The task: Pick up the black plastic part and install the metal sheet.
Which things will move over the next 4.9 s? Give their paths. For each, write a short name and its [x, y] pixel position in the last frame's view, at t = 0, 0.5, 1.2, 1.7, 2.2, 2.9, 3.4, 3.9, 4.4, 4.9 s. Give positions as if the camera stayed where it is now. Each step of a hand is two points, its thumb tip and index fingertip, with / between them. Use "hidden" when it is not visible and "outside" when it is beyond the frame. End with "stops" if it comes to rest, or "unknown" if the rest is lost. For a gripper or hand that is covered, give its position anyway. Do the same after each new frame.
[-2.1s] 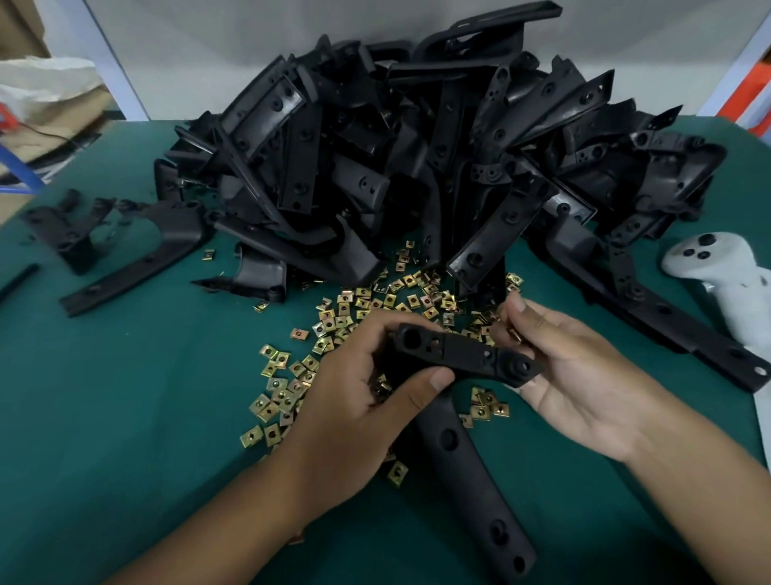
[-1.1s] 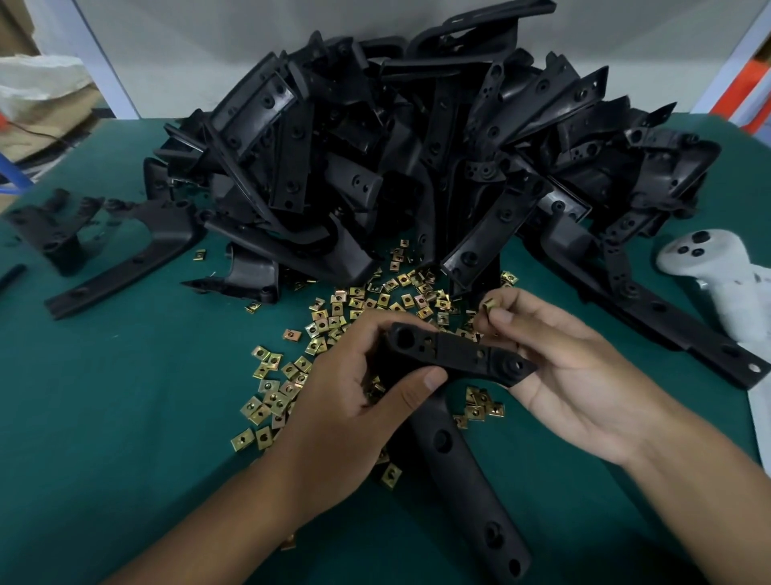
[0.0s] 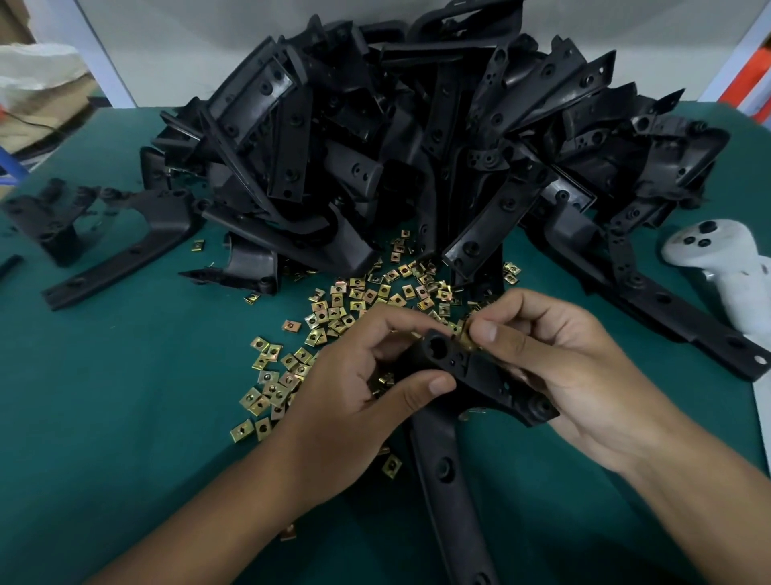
black plastic bracket: [438, 441] [438, 437] [421, 431] [425, 421] [433, 426] [411, 398] [406, 412] [399, 420] [396, 421] [399, 409]
brass metal clip: [466, 334] [464, 337] [450, 336] [441, 321] [448, 336] [409, 305] [413, 317] [413, 323] [408, 321] [391, 316]
brass metal clip: hidden hidden hidden hidden hidden hidden [483, 316] [466, 334] [464, 338] [446, 336]
left hand: [451, 366]/[450, 328] [448, 367]/[462, 313] [437, 355]/[452, 315] [429, 337]/[437, 299] [437, 346]/[447, 311] [395, 318]/[416, 296] [405, 328]/[419, 309] [439, 363]/[421, 309] [439, 359]/[413, 301] [432, 344]/[394, 300]
right hand: [481, 338]/[479, 334] [488, 324]/[475, 332] [466, 337]/[459, 329] [444, 377]/[442, 328] [453, 387]/[450, 335] [505, 363]/[467, 302] [489, 331]/[472, 305] [481, 335]/[457, 320] [485, 335]/[457, 320] [453, 386]/[439, 318]

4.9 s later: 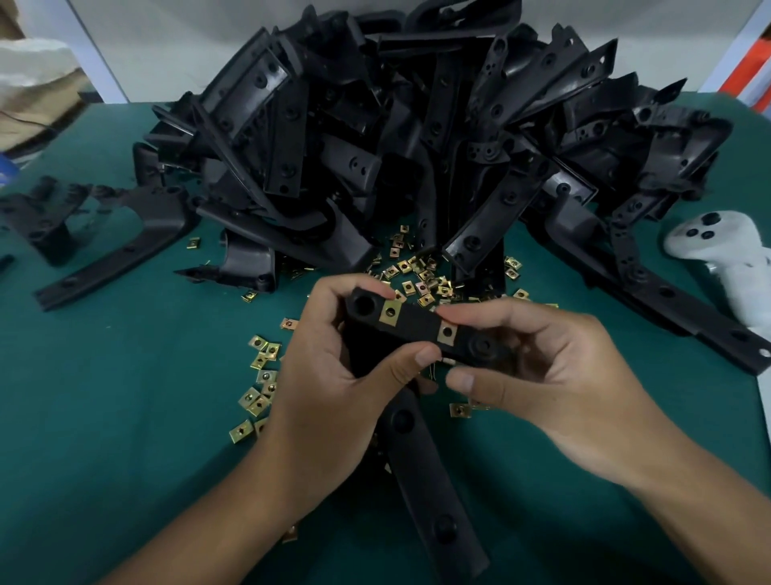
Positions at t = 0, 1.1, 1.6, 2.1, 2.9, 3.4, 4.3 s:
black plastic bracket: [400, 408] outside outside hidden hidden hidden hidden
black plastic bracket: [299, 246] [299, 246] [299, 246] [299, 246] [274, 218] [361, 296] [406, 427]
brass metal clip: [390, 312] outside hidden hidden hidden hidden hidden
left hand: [433, 341]/[394, 296] outside outside [381, 253]/[364, 229] [291, 210]/[306, 224] [399, 324]/[349, 196] [406, 339]/[403, 351]
right hand: [454, 384]/[440, 314] outside unknown

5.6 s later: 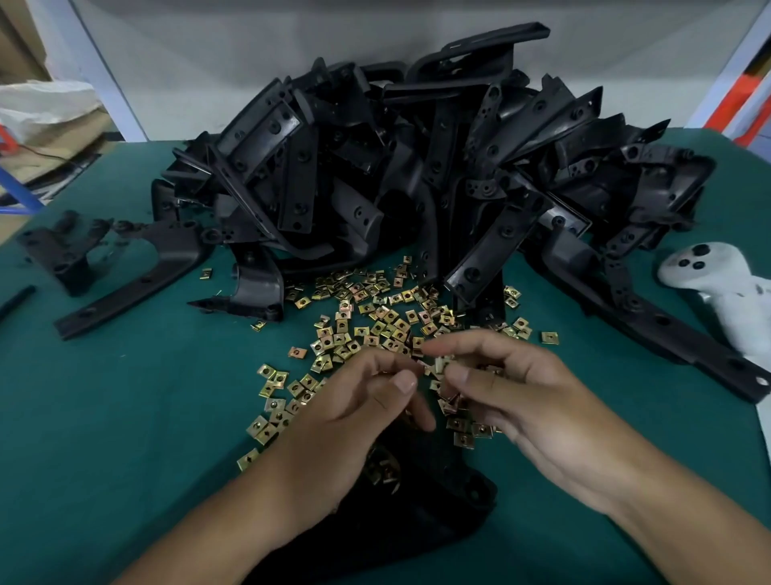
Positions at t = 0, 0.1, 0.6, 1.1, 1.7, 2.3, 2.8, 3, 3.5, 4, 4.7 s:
black plastic bracket: [410, 521] [410, 521] [427, 476] [433, 470] [427, 480] [411, 436] [414, 430] [417, 435] [401, 480] [400, 504] [406, 497]
brass metal clip: [441, 365] [454, 356] [443, 376] [445, 388] [452, 401] [407, 350] [393, 345] [391, 351] [395, 374] [400, 384] [408, 397]
brass metal clip: hidden hidden hidden hidden hidden [497, 345] [496, 330] [476, 339] [469, 347] [447, 365] [472, 371]
left hand: [422, 381]/[430, 375] [430, 428]/[428, 377] [446, 447]/[430, 395] [456, 439]/[426, 381] [448, 438]/[431, 386] [412, 371]/[379, 341] [398, 360]/[394, 336] [411, 393]/[392, 345] [424, 410]/[411, 369] [440, 403]/[427, 395] [452, 433]/[419, 375]
right hand: [445, 371]/[424, 351] [453, 364]/[441, 351] [454, 384]/[453, 372] [449, 387]/[460, 385] [457, 393]/[463, 398] [504, 370]/[461, 328] [484, 344]/[445, 331] [476, 358]/[452, 341] [473, 354]/[454, 332] [456, 367]/[445, 360] [477, 349]/[456, 377]

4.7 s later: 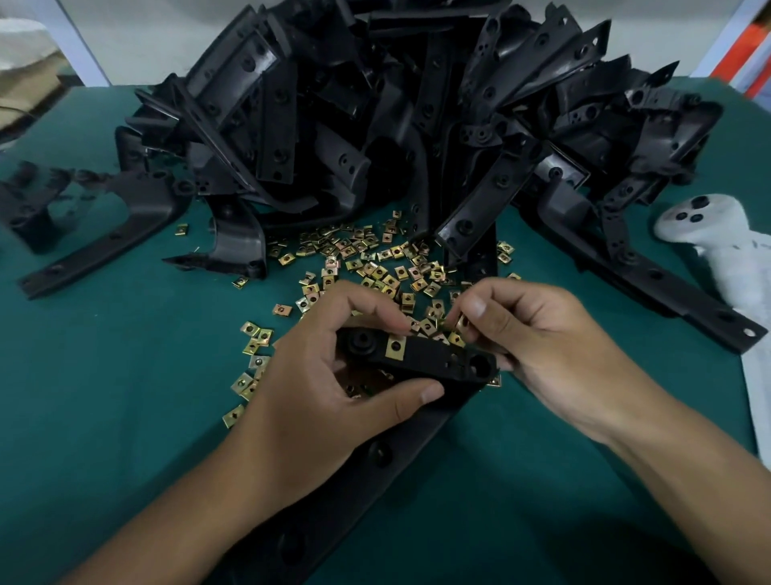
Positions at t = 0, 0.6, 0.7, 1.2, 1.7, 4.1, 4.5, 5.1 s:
black plastic bracket: [484, 203] [484, 203] [484, 203] [484, 203] [484, 203] [484, 203] [485, 206] [377, 131]
brass metal clip: [395, 347] [396, 353] [398, 356] [405, 365] [401, 355] hidden hidden hidden
brass metal clip: [463, 321] [457, 345] [457, 347] [462, 364] [456, 349] hidden hidden hidden
right hand: [469, 298]/[446, 328] [457, 319]/[452, 351] [455, 320]/[456, 354] [447, 334]/[457, 366] [447, 314]/[469, 363] unknown

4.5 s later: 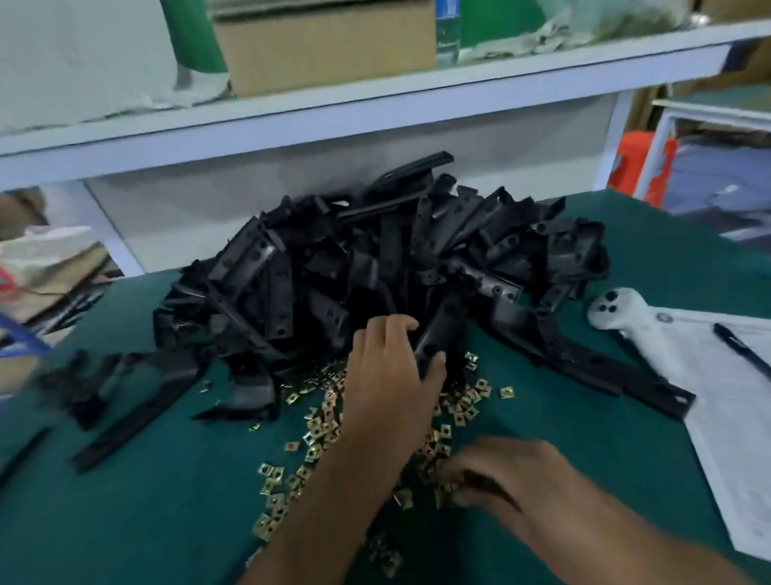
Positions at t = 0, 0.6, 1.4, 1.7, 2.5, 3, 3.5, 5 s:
black plastic bracket: [441, 332] [349, 299] [331, 429] [363, 476] [405, 515] [410, 520] [412, 517] [380, 497]
black plastic bracket: hidden [405, 325] [431, 403] stops
brass metal clip: hidden hidden [465, 376] [465, 381] [445, 408] [436, 420] [432, 423] [384, 407]
left hand: [444, 351]/[416, 323] [335, 339]/[361, 323] [351, 398]/[348, 379] [400, 444]/[395, 404] [424, 447]/[407, 434] [425, 448]/[419, 433] [426, 455]/[422, 429] [390, 423]/[404, 409]
right hand: [437, 483]/[411, 465] [424, 550]/[423, 501] [462, 385]/[453, 380] [468, 401]/[454, 380] [448, 412]/[440, 403] [443, 420]/[440, 425] [438, 419]/[437, 426] [473, 436]/[439, 389]

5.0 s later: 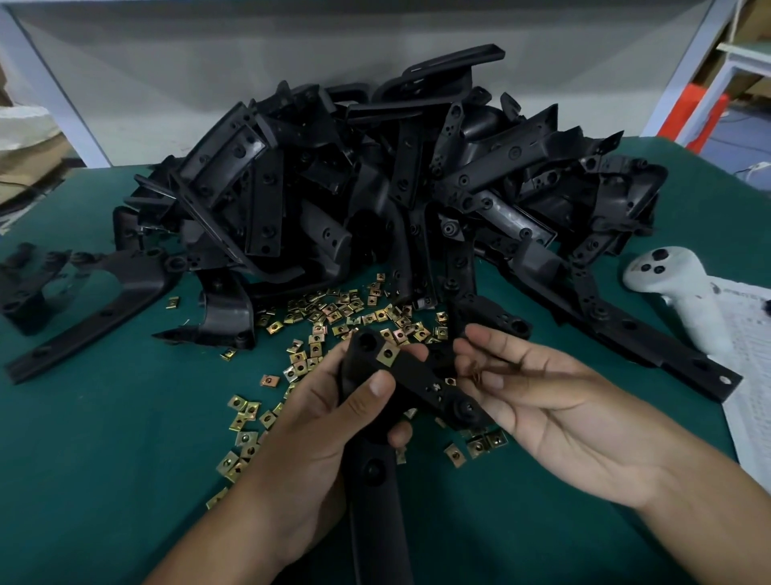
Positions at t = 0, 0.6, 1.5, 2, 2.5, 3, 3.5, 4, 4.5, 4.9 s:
black plastic bracket: [371, 456] [372, 471] [375, 467] [381, 474] [376, 474] [413, 449] outside hidden hidden hidden
black plastic bracket: [441, 356] [441, 356] [441, 356] [441, 356] [441, 356] [441, 356] [441, 356] [441, 356] [458, 361] [484, 340]
brass metal clip: [388, 353] [394, 366] [388, 364] [402, 368] [393, 363] [404, 353] outside hidden hidden hidden
brass metal clip: [477, 378] [482, 386] [465, 373] [453, 387] [447, 390] [463, 371] outside hidden hidden hidden
left hand: [396, 376]/[411, 358] [428, 426]/[420, 380] [419, 417]/[406, 376] [431, 420]/[412, 380] [426, 416]/[402, 379] [416, 386]/[395, 330] outside outside [448, 366]/[437, 330] [500, 313]/[463, 260]
right hand: [503, 405]/[457, 339] [491, 376]/[451, 341] [471, 380]/[447, 356] [464, 387]/[450, 377] [467, 390]/[448, 378] [475, 411]/[467, 354] outside unknown

